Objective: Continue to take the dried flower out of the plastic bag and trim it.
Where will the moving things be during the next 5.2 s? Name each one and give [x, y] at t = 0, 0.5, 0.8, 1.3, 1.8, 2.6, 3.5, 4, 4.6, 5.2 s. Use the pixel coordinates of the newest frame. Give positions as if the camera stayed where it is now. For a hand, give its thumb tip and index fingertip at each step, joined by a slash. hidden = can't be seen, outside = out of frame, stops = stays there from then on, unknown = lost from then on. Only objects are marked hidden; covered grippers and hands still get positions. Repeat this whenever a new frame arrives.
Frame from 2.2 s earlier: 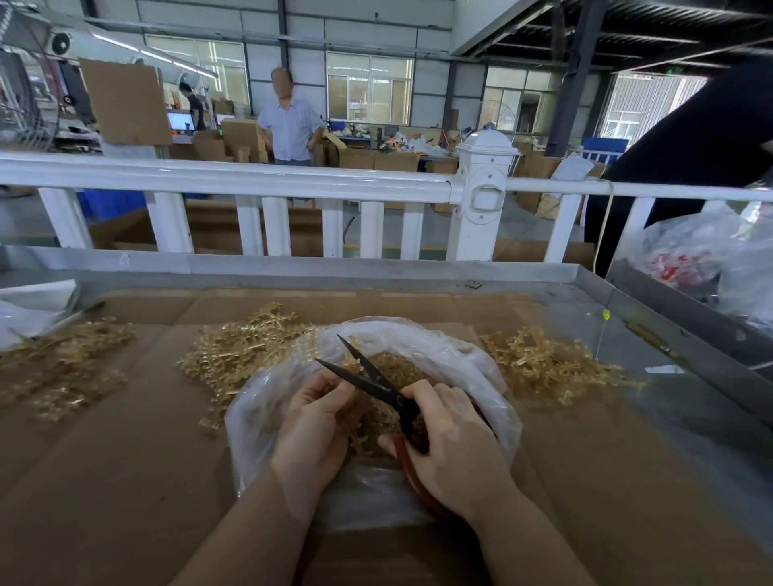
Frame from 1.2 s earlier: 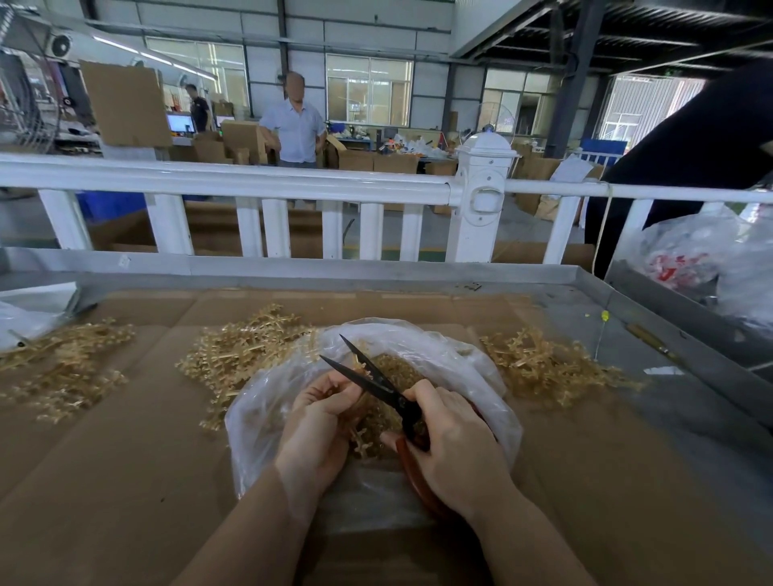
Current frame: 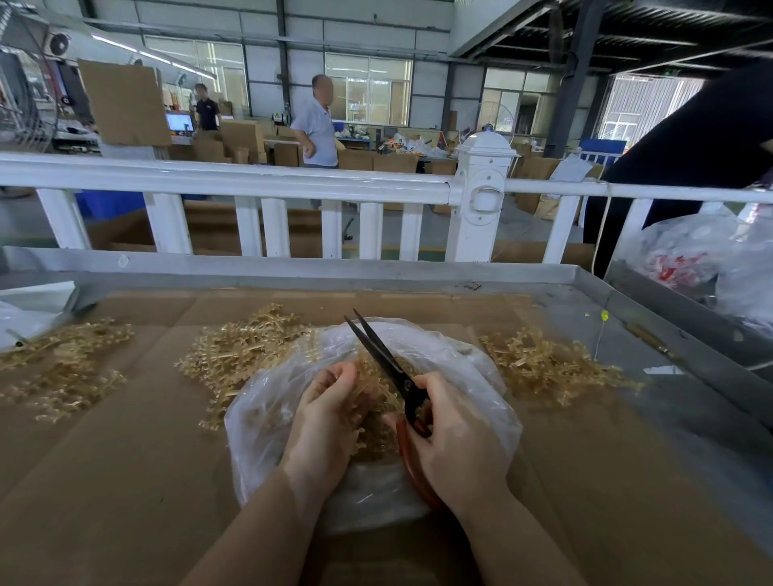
red-handled black scissors: [411, 395] [413, 393] [416, 391] [418, 390] [408, 402] [406, 404] [398, 409] stops
golden dried flower sprig: [364, 381] [367, 382] [368, 375] [366, 376] [370, 360] [365, 353] stops
left hand: [364, 372]/[370, 365] [364, 390]/[347, 377] [362, 395]/[367, 362] [364, 393]/[359, 360] [362, 393]/[354, 364] [350, 389]/[342, 352] [340, 386]/[331, 348] [353, 388]/[341, 356] stops
right hand: [385, 412]/[404, 390] [389, 413]/[408, 387] [390, 409]/[411, 383] [391, 409]/[416, 385] [379, 427]/[402, 395] [380, 433]/[399, 394] [374, 442]/[389, 400] [373, 439]/[390, 399] stops

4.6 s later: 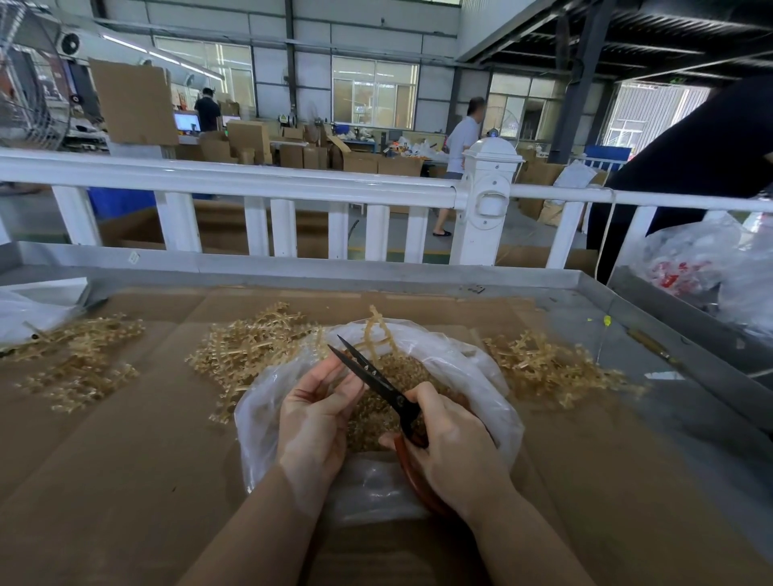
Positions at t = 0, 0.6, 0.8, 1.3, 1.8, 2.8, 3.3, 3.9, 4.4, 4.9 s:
golden dried flower sprig: [368, 348] [369, 349] [370, 349] [374, 351] [373, 352] [371, 366] [374, 367] [376, 365] [378, 365] [376, 379]
left hand: [358, 386]/[348, 355] [358, 386]/[348, 355] [359, 388]/[351, 355] [370, 394]/[360, 357] [365, 392]/[349, 362] [356, 380]/[337, 377] [364, 386]/[348, 383] [363, 388]/[347, 380] [365, 375]/[369, 369] [359, 375]/[356, 375]

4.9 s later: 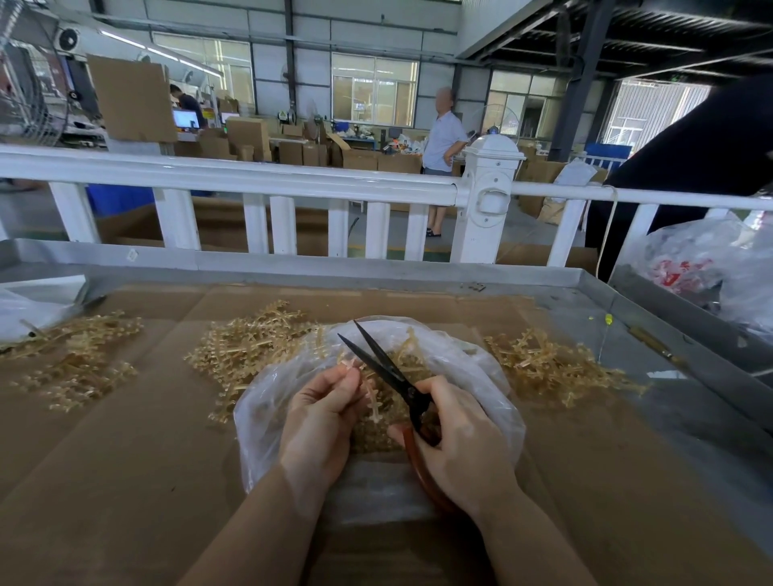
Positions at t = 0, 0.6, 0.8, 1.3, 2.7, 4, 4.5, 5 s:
left hand: [360, 374]/[356, 374] [363, 384]/[367, 380] [368, 384]/[373, 379] [371, 380]/[375, 380] [361, 380]/[359, 373] [364, 385]/[364, 376] stops

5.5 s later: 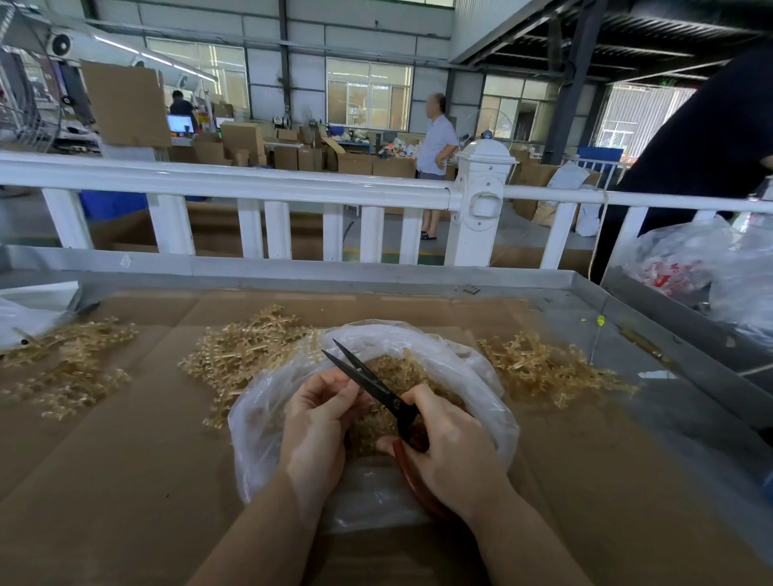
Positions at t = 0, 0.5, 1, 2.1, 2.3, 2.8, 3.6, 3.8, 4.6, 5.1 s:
red-handled black scissors: [403, 412] [403, 413] [412, 401] [434, 389] [435, 388] [440, 386] [412, 395] stops
golden dried flower sprig: [368, 391] [368, 392] [368, 380] [373, 359] [365, 336] [357, 260] hidden hidden hidden hidden
golden dried flower sprig: hidden hidden hidden hidden hidden hidden hidden hidden [285, 329] [258, 295]
left hand: [356, 385]/[353, 381] [358, 385]/[357, 379] [358, 381]/[358, 372] [376, 359]/[380, 357] [367, 332]/[368, 326] [374, 304]/[381, 281] [331, 350]/[329, 353] [310, 357]/[320, 355] [313, 361]/[306, 357] [236, 264]/[257, 279]
right hand: [371, 438]/[395, 406] [373, 436]/[394, 404] [383, 427]/[407, 395] [403, 405]/[423, 380] [400, 402]/[424, 381] [408, 394]/[429, 376] [395, 412]/[407, 382] stops

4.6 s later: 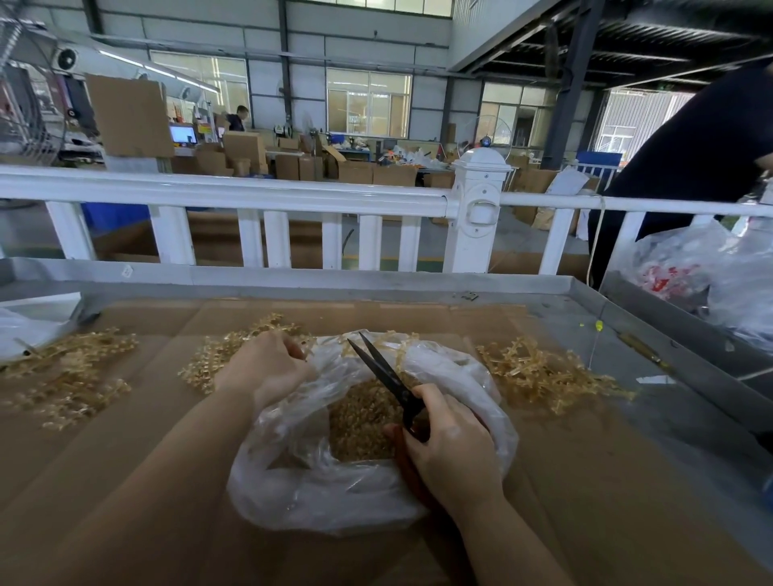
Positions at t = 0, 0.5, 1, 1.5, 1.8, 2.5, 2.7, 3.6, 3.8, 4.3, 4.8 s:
red-handled black scissors: [409, 402] [409, 402] [410, 400] [411, 400] [411, 398] [414, 399] [414, 398] [417, 401] [419, 400] [391, 376] [401, 373]
golden dried flower sprig: [284, 338] [257, 305] [259, 328] [313, 367] [334, 372] [349, 374] [342, 373] [340, 373] [342, 373] [346, 370] [347, 377]
left hand: [312, 370]/[304, 365] [235, 275]/[255, 289] [284, 331]/[254, 324] [314, 364]/[301, 356] [338, 378]/[334, 359] [379, 387]/[356, 376] [368, 388]/[350, 377] [347, 378]/[346, 372] [351, 377]/[350, 375] [361, 379]/[361, 378] [390, 413]/[387, 393]
right hand: [387, 422]/[404, 391] [389, 422]/[406, 390] [389, 422]/[407, 389] [391, 424]/[409, 391] [392, 422]/[410, 389] [398, 421]/[411, 390] [393, 420]/[412, 389] [392, 421]/[411, 388] [397, 417]/[412, 385] [367, 381]/[375, 358] [378, 384]/[384, 357]

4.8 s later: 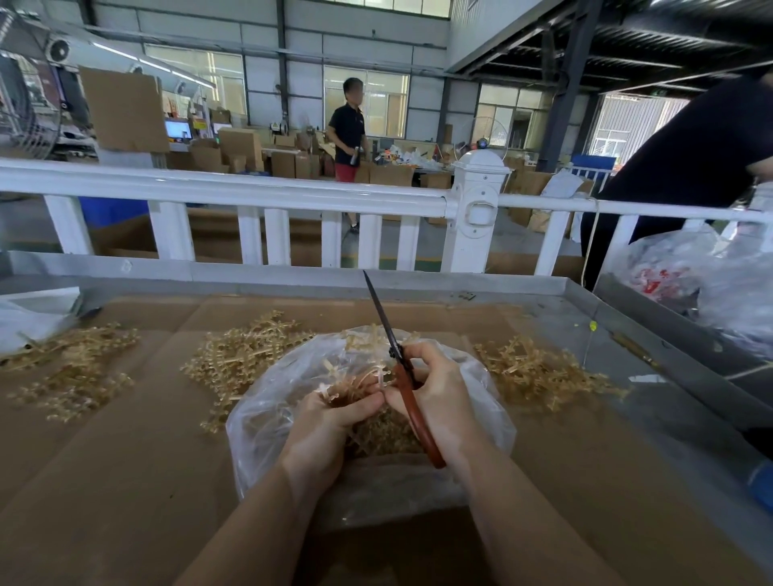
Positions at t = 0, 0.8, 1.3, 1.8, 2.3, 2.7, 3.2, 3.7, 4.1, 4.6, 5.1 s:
red-handled black scissors: [402, 369] [409, 392] [403, 403] [399, 403] [400, 405] [400, 408] [395, 402] [394, 399] [395, 408] stops
golden dried flower sprig: [350, 372] [341, 365] [337, 361] [341, 361] [339, 363] [337, 364] [337, 366] [338, 367] [337, 369] stops
left hand: [391, 407]/[388, 388] [366, 384]/[367, 378] [355, 380]/[359, 374] [364, 386]/[367, 377] [367, 383]/[370, 375] [360, 373]/[363, 366] [361, 380]/[370, 374] [364, 380]/[377, 378] [348, 375]/[361, 362] [362, 378]/[375, 377] [353, 379]/[368, 370]
right hand: [380, 379]/[386, 353] [378, 404]/[397, 387] [377, 420]/[396, 396] [371, 417]/[394, 398] [370, 418]/[395, 403] [369, 424]/[396, 411] [366, 414]/[390, 402] [364, 410]/[391, 395] [367, 419]/[393, 406] stops

